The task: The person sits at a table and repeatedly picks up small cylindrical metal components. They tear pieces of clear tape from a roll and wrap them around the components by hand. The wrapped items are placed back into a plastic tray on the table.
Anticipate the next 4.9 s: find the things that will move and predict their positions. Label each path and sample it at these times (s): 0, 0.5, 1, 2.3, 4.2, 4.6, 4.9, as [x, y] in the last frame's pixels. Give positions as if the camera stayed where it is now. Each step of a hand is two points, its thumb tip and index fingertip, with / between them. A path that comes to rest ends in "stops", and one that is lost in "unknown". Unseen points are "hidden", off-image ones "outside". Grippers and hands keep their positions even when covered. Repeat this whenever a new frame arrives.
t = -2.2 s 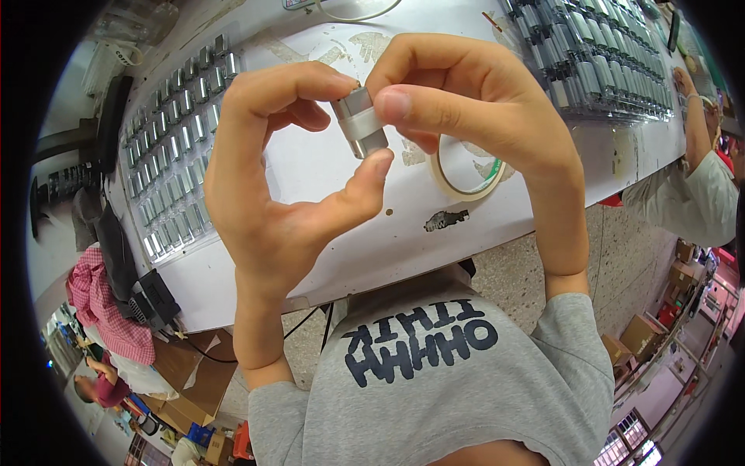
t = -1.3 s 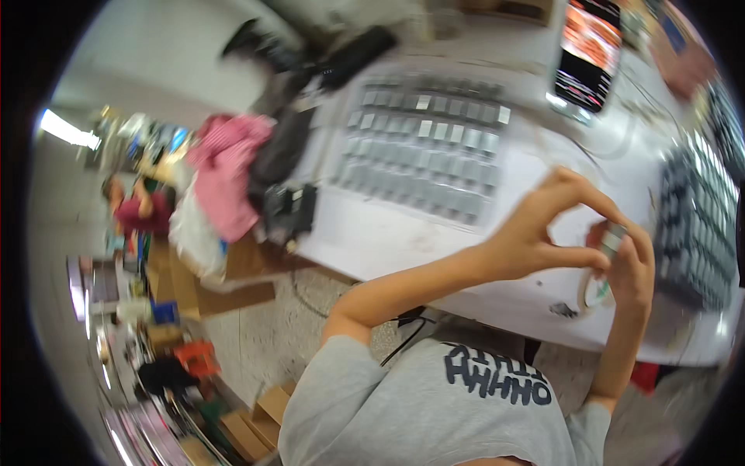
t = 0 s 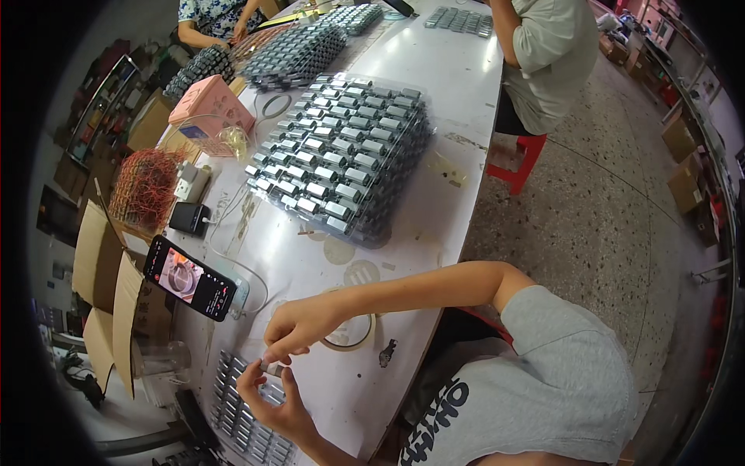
small silver cylindrical motor: [271, 368] [275, 373] [275, 376] [279, 390] [281, 383] [275, 383] [274, 377]
roll of tape: [346, 323] [346, 323] [346, 323] [322, 334] hidden hidden hidden
left hand: [284, 371]/[257, 364] [284, 380]/[263, 369] [293, 380]/[260, 365] [321, 396]/[260, 382] [318, 385]/[256, 376] [311, 386]/[251, 377] [304, 384]/[249, 373]
right hand: [272, 363]/[297, 362] [279, 371]/[298, 364] [278, 372]/[296, 374] [295, 387]/[304, 377] [280, 384]/[299, 380] [278, 379]/[291, 377] [279, 380]/[290, 374]

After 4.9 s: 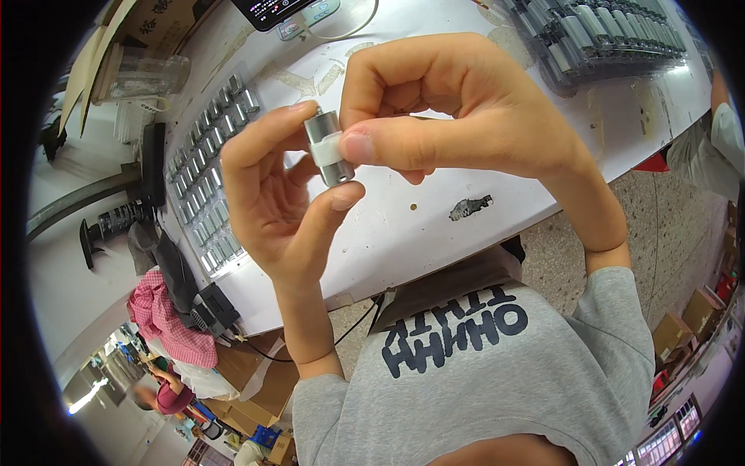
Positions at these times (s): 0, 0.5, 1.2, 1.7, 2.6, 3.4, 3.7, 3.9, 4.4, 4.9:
small silver cylindrical motor: [329, 148] [335, 147] [344, 153] [351, 144] outside [170, 177] [181, 155] [182, 152] [189, 147] [174, 164]
roll of tape: hidden [433, 138] [393, 96] [399, 80] [463, 101] [427, 70] [430, 68] [432, 69] [435, 68] [401, 79]
left hand: [374, 191]/[275, 113] [342, 164]/[301, 117] [358, 162]/[374, 131] [360, 150]/[396, 130] outside [174, 181]/[163, 171] [184, 159]/[176, 158] [184, 154]/[177, 152] [190, 157]/[186, 149] [341, 175]/[320, 138]
right hand: [349, 162]/[370, 159] [370, 155]/[376, 145] [378, 175]/[375, 171] [374, 175]/[380, 175] [405, 38]/[412, 46] [392, 53]/[400, 59] [396, 41]/[404, 51] [399, 48]/[406, 56] [397, 57]/[407, 60] [373, 118]/[359, 114]

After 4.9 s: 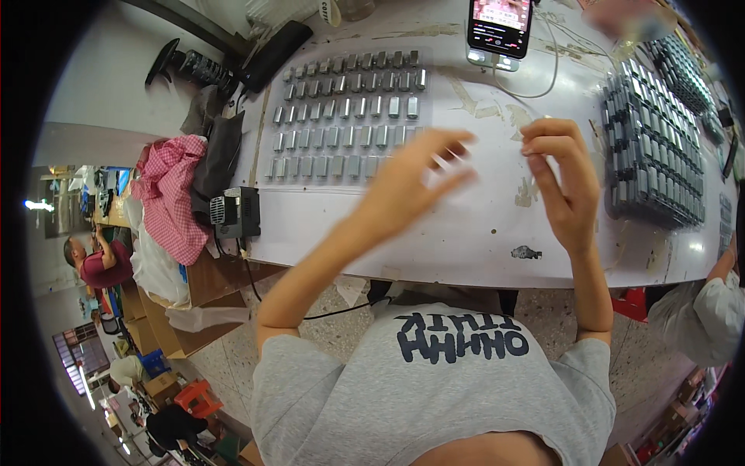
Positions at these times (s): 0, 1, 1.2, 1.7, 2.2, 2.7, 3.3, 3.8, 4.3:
roll of tape: [530, 143] [487, 133] [484, 141] [487, 142] [487, 142] [482, 141] [483, 137] [486, 139] [486, 143]
left hand: [469, 177]/[466, 143] [512, 178]/[490, 175] [510, 181]/[490, 180] [511, 177]/[492, 180] [513, 175]/[493, 176] [511, 175]/[490, 179] [510, 172]/[491, 173] [514, 173]/[493, 177] [514, 175]/[493, 179]
right hand: [530, 158]/[530, 150] [630, 416]/[588, 409] outside outside outside outside outside outside outside

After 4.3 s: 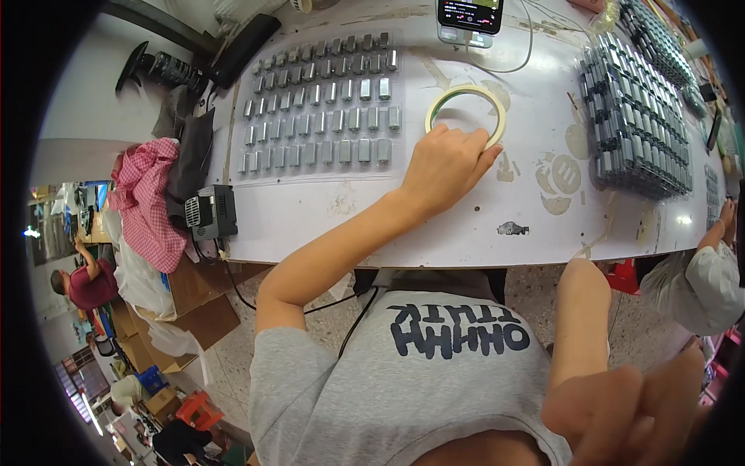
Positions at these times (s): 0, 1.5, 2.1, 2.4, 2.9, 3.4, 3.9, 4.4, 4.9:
roll of tape: [464, 120] [465, 87] [498, 81] [550, 90] [497, 100] [504, 86] [492, 81] [584, 172] [581, 187]
left hand: [495, 151]/[474, 156] [477, 136]/[486, 138] [481, 145]/[489, 117] [475, 109]/[463, 64] [468, 112]/[476, 83] [457, 114]/[449, 108] [404, 83]/[395, 82] [428, 208]/[421, 181] [299, 162]/[306, 150]
right hand: outside [540, 161]/[543, 129] [480, 136]/[474, 112] [492, 118]/[500, 114] [460, 144]/[469, 136] [468, 117]/[478, 112] [494, 105]/[505, 97] [630, 169]/[610, 153] [613, 162]/[619, 155]

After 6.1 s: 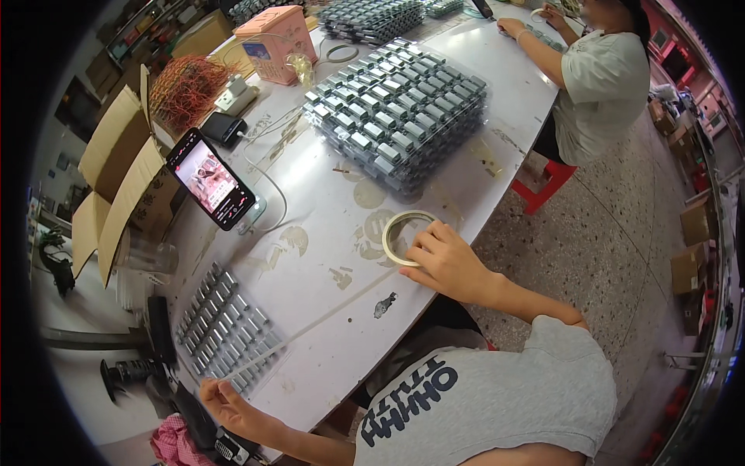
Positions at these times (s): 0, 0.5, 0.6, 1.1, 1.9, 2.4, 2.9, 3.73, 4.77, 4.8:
small silver cylindrical motor: hidden hidden hidden hidden hidden [194, 302] [208, 289] [294, 280] [300, 293] [300, 294]
left hand: [221, 381]/[219, 382] [279, 384]/[274, 382] [276, 393]/[272, 385] [265, 395]/[255, 378] [193, 326]/[191, 321] [197, 304]/[188, 301] [211, 299]/[200, 296] [300, 292]/[277, 272] [314, 303]/[285, 277] [313, 302]/[285, 276]
right hand: [407, 273]/[416, 260] [298, 385]/[273, 353] [291, 403]/[269, 376] [277, 378]/[276, 368] [287, 319]/[281, 319] [295, 310]/[282, 307] [289, 289]/[289, 291] [294, 284]/[297, 285] [296, 291]/[304, 292] [296, 291]/[305, 292]

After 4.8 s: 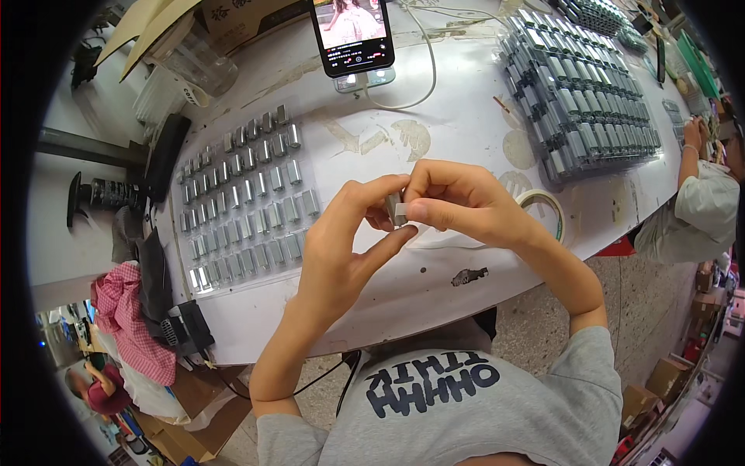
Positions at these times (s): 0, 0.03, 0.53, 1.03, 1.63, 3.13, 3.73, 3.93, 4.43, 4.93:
left hand: [410, 232]/[403, 182] [409, 232]/[403, 181] [402, 231]/[401, 179] [398, 230]/[404, 184] [394, 229]/[402, 183] [413, 252]/[394, 193] [406, 233]/[382, 165] [391, 220]/[365, 160] [403, 235]/[388, 190] [400, 237]/[405, 187]
right hand: [415, 212]/[417, 217] [416, 212]/[419, 217] [414, 216]/[421, 213] [410, 220]/[411, 220] [408, 215]/[410, 218] [415, 215]/[424, 221] [405, 208]/[409, 203] [398, 209]/[390, 191] [397, 220]/[401, 196] [400, 217]/[431, 209]

